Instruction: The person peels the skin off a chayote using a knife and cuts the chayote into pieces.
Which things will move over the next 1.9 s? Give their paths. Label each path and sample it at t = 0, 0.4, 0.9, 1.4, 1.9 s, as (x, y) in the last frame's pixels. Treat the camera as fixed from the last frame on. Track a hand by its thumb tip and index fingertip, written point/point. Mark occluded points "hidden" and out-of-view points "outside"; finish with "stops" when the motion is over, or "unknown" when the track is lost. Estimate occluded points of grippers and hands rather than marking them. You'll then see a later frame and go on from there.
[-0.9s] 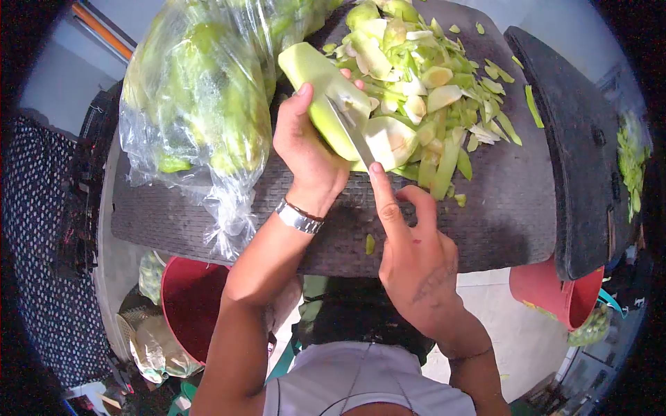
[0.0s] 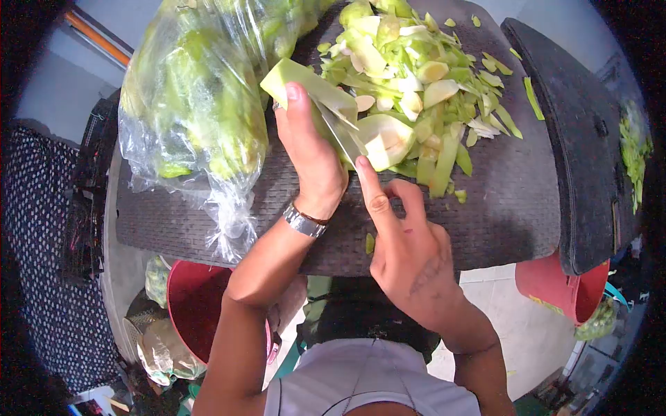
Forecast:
peeled chayote half: (312, 98) (343, 114) (353, 122) (358, 110) (361, 113)
large kitchen knife: (348, 144) (426, 139) (417, 151) (422, 171) (420, 174)
left hand: (286, 89)/(315, 89) (289, 67)/(340, 65) (317, 70)/(363, 70) (336, 77)/(369, 72) (336, 75)/(373, 70)
right hand: (392, 233)/(365, 166) (436, 196)/(446, 131) (427, 197)/(438, 139) (437, 217)/(443, 158) (432, 220)/(438, 164)

